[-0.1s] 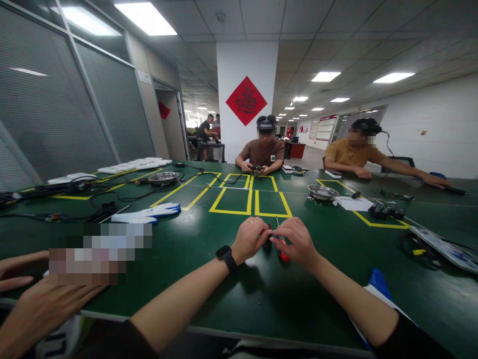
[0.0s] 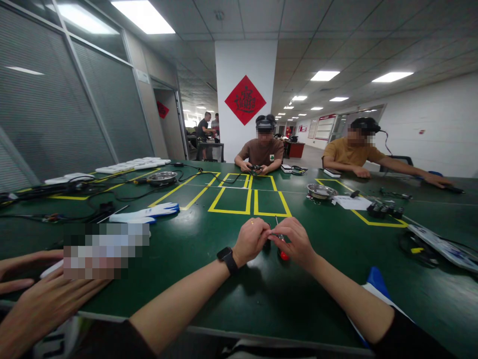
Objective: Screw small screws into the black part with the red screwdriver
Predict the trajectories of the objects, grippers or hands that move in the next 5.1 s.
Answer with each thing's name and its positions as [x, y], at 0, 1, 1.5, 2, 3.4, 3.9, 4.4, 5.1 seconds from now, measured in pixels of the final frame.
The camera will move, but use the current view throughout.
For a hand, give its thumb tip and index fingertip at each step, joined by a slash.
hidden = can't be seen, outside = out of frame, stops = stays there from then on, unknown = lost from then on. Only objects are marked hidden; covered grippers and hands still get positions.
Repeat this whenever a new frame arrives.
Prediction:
small black part: [267, 244] [267, 244] [267, 244] [270, 236] [265, 234] stops
small screw: [269, 234] [270, 233] [285, 225] [285, 226] hidden hidden hidden hidden
left hand: [270, 232]/[269, 235] [270, 232]/[269, 236] [275, 234]/[270, 216] [276, 244]/[276, 225] [271, 245]/[269, 233] stops
right hand: [273, 240]/[272, 235] [274, 237]/[272, 235] [290, 218]/[290, 218] [289, 216]/[289, 217] [271, 239]/[271, 240] [271, 240]/[271, 241] [271, 240]/[271, 240] [285, 239]/[274, 241]

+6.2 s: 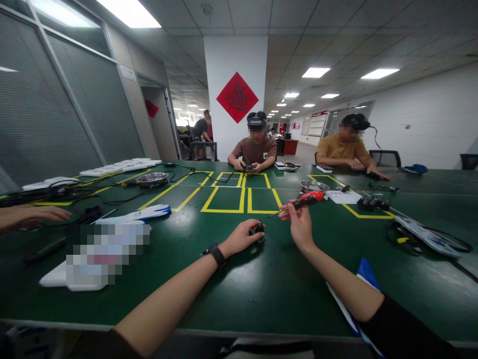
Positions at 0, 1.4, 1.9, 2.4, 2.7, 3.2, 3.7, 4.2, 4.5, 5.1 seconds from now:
red and black screwdriver: [297, 204] [286, 217] [285, 204] [285, 203] [285, 205] [287, 202] [288, 205] stops
left hand: [264, 234]/[266, 228] [264, 237]/[263, 232] [265, 236]/[264, 232] [265, 236]/[264, 231] [264, 236]/[263, 231] [264, 236]/[265, 231] [264, 236]/[264, 232] [264, 236]/[264, 232] [265, 237]/[265, 230] [198, 204]/[205, 206]
right hand: [292, 205]/[291, 202] [276, 224]/[274, 217] [277, 213]/[277, 204] [276, 213]/[277, 204] [275, 215]/[278, 209] [281, 211]/[279, 200] [281, 213]/[279, 203] [276, 215]/[276, 212] stops

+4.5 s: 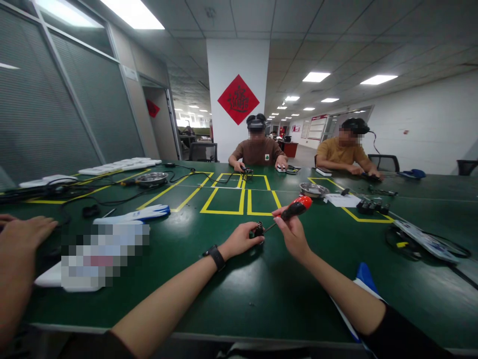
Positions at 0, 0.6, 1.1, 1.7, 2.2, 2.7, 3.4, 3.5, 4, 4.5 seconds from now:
left hand: [264, 238]/[264, 232] [197, 204]/[204, 206] [183, 207]/[188, 208] [185, 210]/[189, 210] [267, 236]/[263, 214] [265, 241]/[265, 230] stops
right hand: [278, 218]/[274, 214] [279, 216]/[275, 215] [279, 216]/[275, 214] [279, 216]/[275, 214] [279, 216]/[276, 214] [277, 220]/[274, 218] [277, 221]/[274, 220] [276, 220]/[273, 218] [278, 215]/[280, 204] [279, 215]/[280, 203]

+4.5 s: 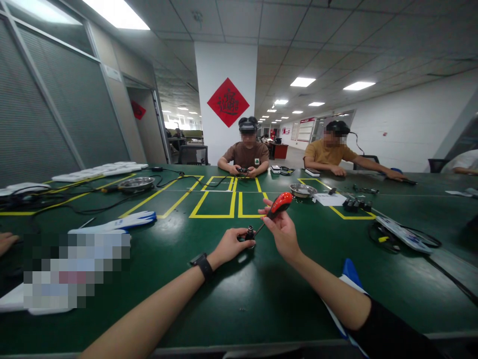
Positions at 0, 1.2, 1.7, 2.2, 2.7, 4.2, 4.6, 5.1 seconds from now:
red and black screwdriver: [275, 209] [279, 218] [275, 214] [276, 215] [298, 215] [276, 223] [276, 224] [281, 222]
small screw: [236, 237] [236, 237] [236, 237] [236, 237] [236, 237] [236, 237] [243, 232] [245, 223]
left hand: [255, 243]/[256, 237] [255, 243]/[256, 237] [255, 243]/[255, 239] [255, 242]/[255, 238] [253, 246]/[253, 220] [239, 236]/[238, 235] stops
right hand: [267, 218]/[268, 206] [265, 221]/[270, 214] [265, 220]/[267, 212] [265, 222]/[263, 218] [295, 210]/[285, 211] [273, 217]/[269, 221] [273, 217]/[268, 221] [282, 215]/[275, 217]

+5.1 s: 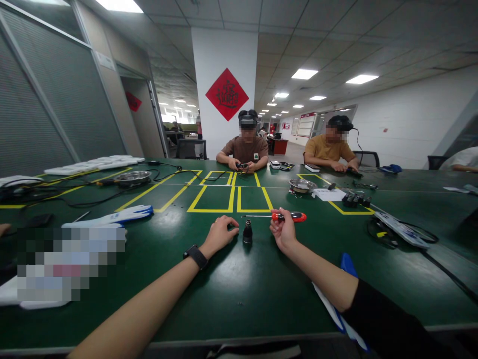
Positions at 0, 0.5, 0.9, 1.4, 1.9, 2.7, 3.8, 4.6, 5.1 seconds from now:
red and black screwdriver: [281, 216] [289, 220] [288, 220] [269, 224] [264, 236] [260, 244] stops
small screw: [243, 217] [251, 229] [250, 228] hidden hidden [248, 230] hidden hidden hidden
left hand: [237, 228]/[237, 228] [244, 227]/[249, 218] [249, 231]/[249, 231] [240, 223]/[241, 232] [249, 232]/[245, 242] [247, 232]/[246, 243] [251, 241]/[254, 221] [254, 241]/[253, 231] [253, 237]/[254, 230]
right hand: [282, 210]/[275, 212] [292, 210]/[287, 218] [291, 210]/[285, 219] [264, 224]/[260, 218] [267, 219]/[260, 211] [252, 234]/[252, 232] [251, 238]/[252, 238] [255, 230]/[255, 229] [262, 234]/[253, 233]

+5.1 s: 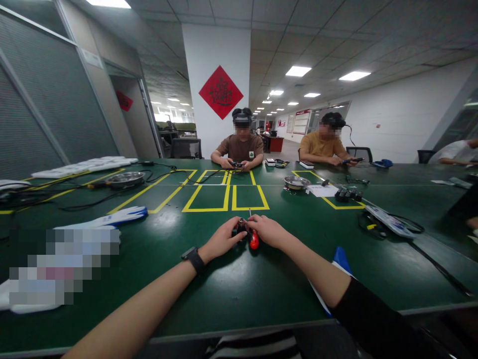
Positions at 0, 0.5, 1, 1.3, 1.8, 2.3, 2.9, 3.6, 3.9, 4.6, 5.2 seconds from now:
red and black screwdriver: [253, 237] [250, 234] [274, 199] [269, 203] [262, 211] [264, 210] [264, 201] [260, 201] [262, 207] [262, 209] [265, 205]
right hand: [255, 230]/[247, 230] [256, 229]/[246, 226] [270, 203]/[269, 198] [264, 211]/[262, 206] [256, 220]/[255, 213] [258, 219]/[257, 213] [259, 208]/[259, 197] [257, 211]/[255, 204] [257, 218]/[255, 212] [256, 218]/[255, 211] [256, 210]/[256, 201]

